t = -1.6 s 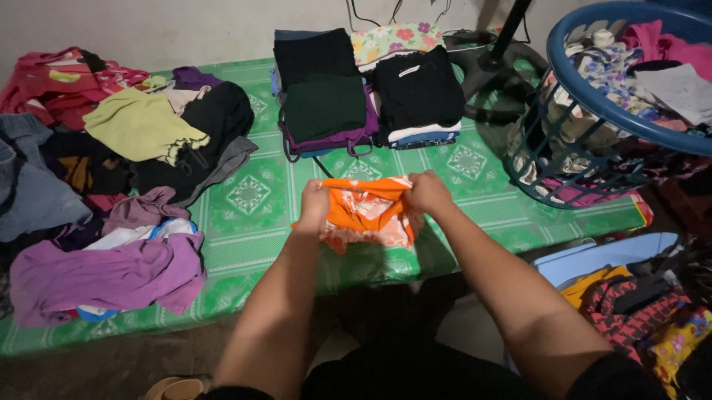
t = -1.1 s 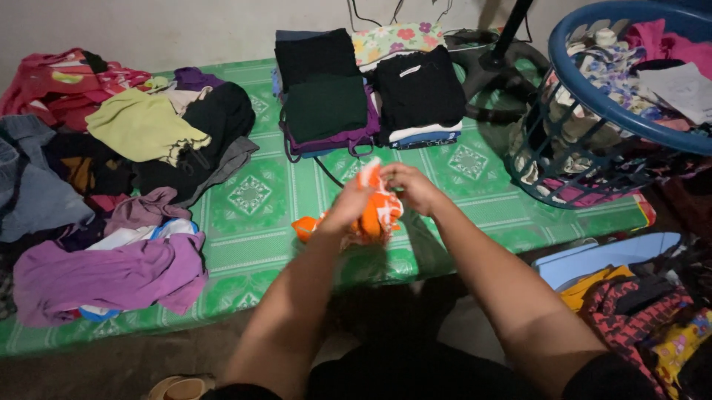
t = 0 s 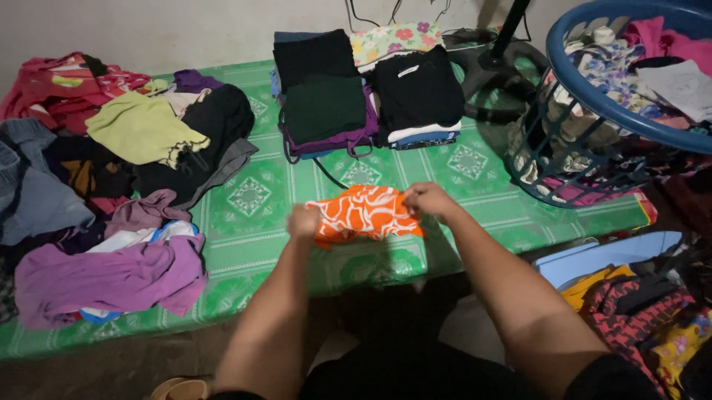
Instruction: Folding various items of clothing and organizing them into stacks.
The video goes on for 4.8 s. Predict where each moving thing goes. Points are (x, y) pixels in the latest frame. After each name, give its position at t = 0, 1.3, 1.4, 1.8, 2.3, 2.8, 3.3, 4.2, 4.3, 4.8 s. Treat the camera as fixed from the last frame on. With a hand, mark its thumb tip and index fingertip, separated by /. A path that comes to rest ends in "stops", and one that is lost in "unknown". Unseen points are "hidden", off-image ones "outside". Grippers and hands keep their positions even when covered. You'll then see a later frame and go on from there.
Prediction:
orange and white patterned top: (365, 213) (368, 184) (373, 197) (367, 206) (358, 214) (355, 214) (357, 219) (364, 209) (365, 205) (363, 217)
left hand: (314, 208)/(308, 212) (300, 180)/(318, 170) (325, 187)/(347, 180) (330, 188)/(348, 176) (353, 171)/(363, 159) (306, 173)/(313, 168) (324, 199)/(341, 187) (345, 182)/(364, 179) (335, 178)/(354, 177) (330, 187)/(311, 180)
right hand: (405, 198)/(405, 200) (430, 160)/(436, 157) (424, 176)/(428, 177) (396, 185)/(394, 191) (368, 197)/(357, 221) (390, 193)/(383, 200) (388, 200)/(384, 203) (396, 157)/(385, 157) (406, 150)/(394, 150) (407, 152)/(409, 139)

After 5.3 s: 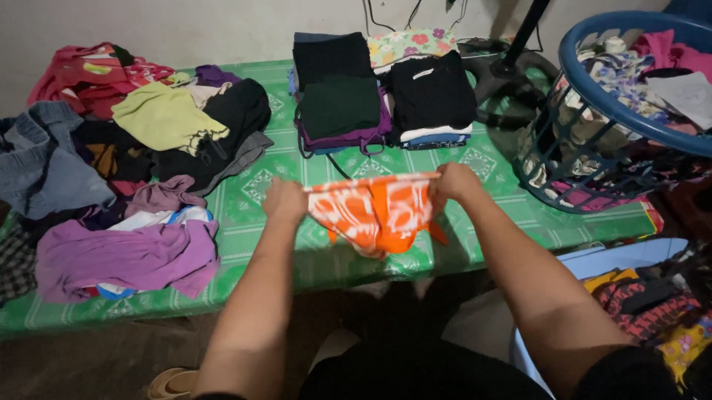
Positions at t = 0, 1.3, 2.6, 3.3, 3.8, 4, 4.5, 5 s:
orange and white patterned top: (373, 211) (369, 201) (365, 221) (372, 223) (383, 223) (378, 223) stops
left hand: (302, 192)/(300, 190) (321, 253)/(312, 247) (345, 233)/(329, 217) (331, 187)/(330, 180) (329, 181)/(322, 179) (333, 180)/(323, 180) (335, 193)/(321, 183) (341, 185)/(325, 191)
right hand: (432, 193)/(435, 185) (428, 239)/(430, 229) (394, 213)/(401, 202) (421, 178)/(419, 170) (443, 190)/(453, 189) (412, 183)/(420, 185) (406, 182)/(410, 169) (405, 195)/(408, 191)

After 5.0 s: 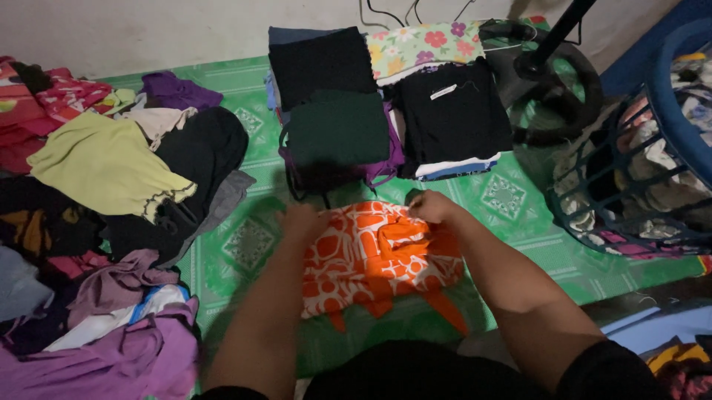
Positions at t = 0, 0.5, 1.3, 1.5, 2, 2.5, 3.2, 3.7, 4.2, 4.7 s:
orange and white patterned top: (376, 256) (376, 254) (368, 262) (368, 262) (394, 263) (406, 258) (422, 260) (397, 211) (397, 242) (400, 252)
left hand: (333, 213)/(316, 217) (314, 218)/(310, 206) (309, 268)/(290, 267) (309, 270)/(286, 274) (368, 240)/(358, 238) (387, 238)/(384, 231) (410, 270)/(414, 256) (334, 231)/(353, 242) (359, 251)/(360, 264) (379, 248)/(366, 234)
right hand: (406, 213)/(409, 208) (421, 208)/(418, 200) (413, 263)/(411, 243) (408, 274)/(406, 242) (400, 227)/(397, 243) (432, 232)/(435, 231) (400, 235)/(401, 240) (428, 210)/(412, 199) (426, 263)/(414, 264) (422, 239)/(429, 232)

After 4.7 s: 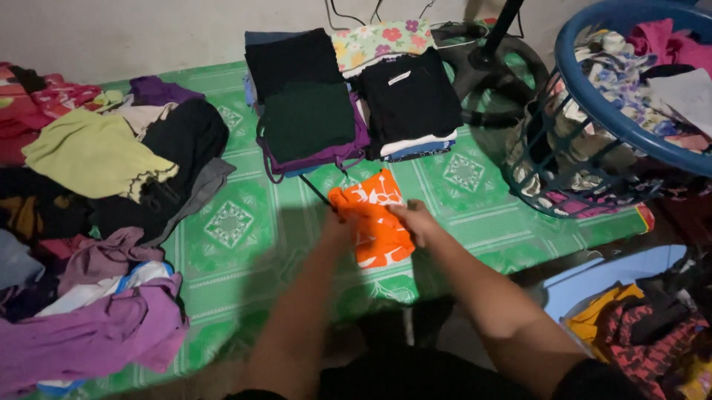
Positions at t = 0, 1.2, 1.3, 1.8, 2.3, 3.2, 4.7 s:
orange and white patterned top: (375, 219) (376, 214) (373, 215) (361, 180) (395, 105) (403, 80) (389, 92)
pale yellow top with black trim: (95, 153) (95, 153) (95, 153) (95, 153) (95, 153) (95, 153) (69, 174)
left hand: (357, 217)/(345, 207) (345, 191)/(365, 188) (354, 197)/(373, 200) (350, 170)/(356, 167) (376, 119)/(369, 86) (388, 116)/(390, 104) (173, 213)/(147, 197)
right hand: (393, 203)/(400, 199) (393, 206)/(382, 189) (392, 205)/(380, 187) (381, 168)/(374, 159) (404, 114)/(406, 82) (417, 95)/(412, 76) (228, 181)/(221, 166)

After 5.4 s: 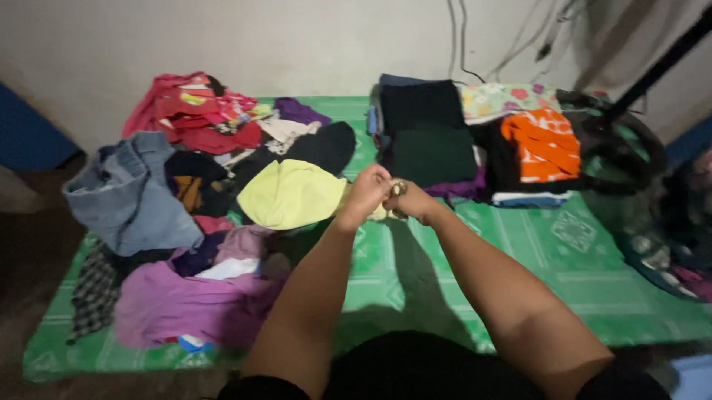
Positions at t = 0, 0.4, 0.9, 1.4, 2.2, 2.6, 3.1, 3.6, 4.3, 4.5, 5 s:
pale yellow top with black trim: (300, 196) (416, 246) (455, 241) (466, 267) (471, 264) (481, 237) (469, 233) (469, 233) (483, 231) (477, 232) (463, 238)
left hand: (390, 183)/(389, 179) (378, 235)/(376, 227) (478, 209)/(474, 205) (408, 222)/(400, 216) (422, 223)/(422, 234) (418, 180)/(395, 162) (411, 281)/(407, 255) (411, 274)/(411, 268) (393, 231)/(388, 225) (397, 217)/(391, 207) (382, 258)/(373, 255)
right hand: (385, 208)/(382, 198) (465, 208)/(469, 199) (479, 217)/(463, 204) (496, 252)/(507, 266) (523, 228)/(511, 238) (540, 203)/(553, 180) (499, 289)/(502, 265) (447, 296)/(450, 272) (561, 264)/(570, 258) (523, 267)/(522, 268) (544, 282)/(546, 281)

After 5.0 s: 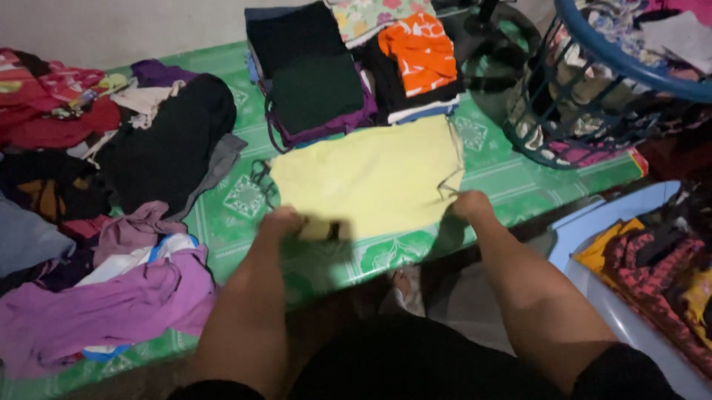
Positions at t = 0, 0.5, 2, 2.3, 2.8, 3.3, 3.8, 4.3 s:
left hand: (302, 222)/(294, 221) (294, 211)/(292, 215) (312, 222)/(296, 187) (296, 216)/(288, 202) (301, 208)/(284, 198) (292, 216)/(275, 196) (302, 213)/(302, 204) (325, 219)/(306, 204)
right hand: (454, 199)/(457, 197) (466, 215)/(472, 212) (426, 192)/(432, 166) (430, 200)/(436, 182) (458, 204)/(468, 185) (467, 212)/(478, 183) (453, 196)/(455, 177) (456, 204)/(462, 188)

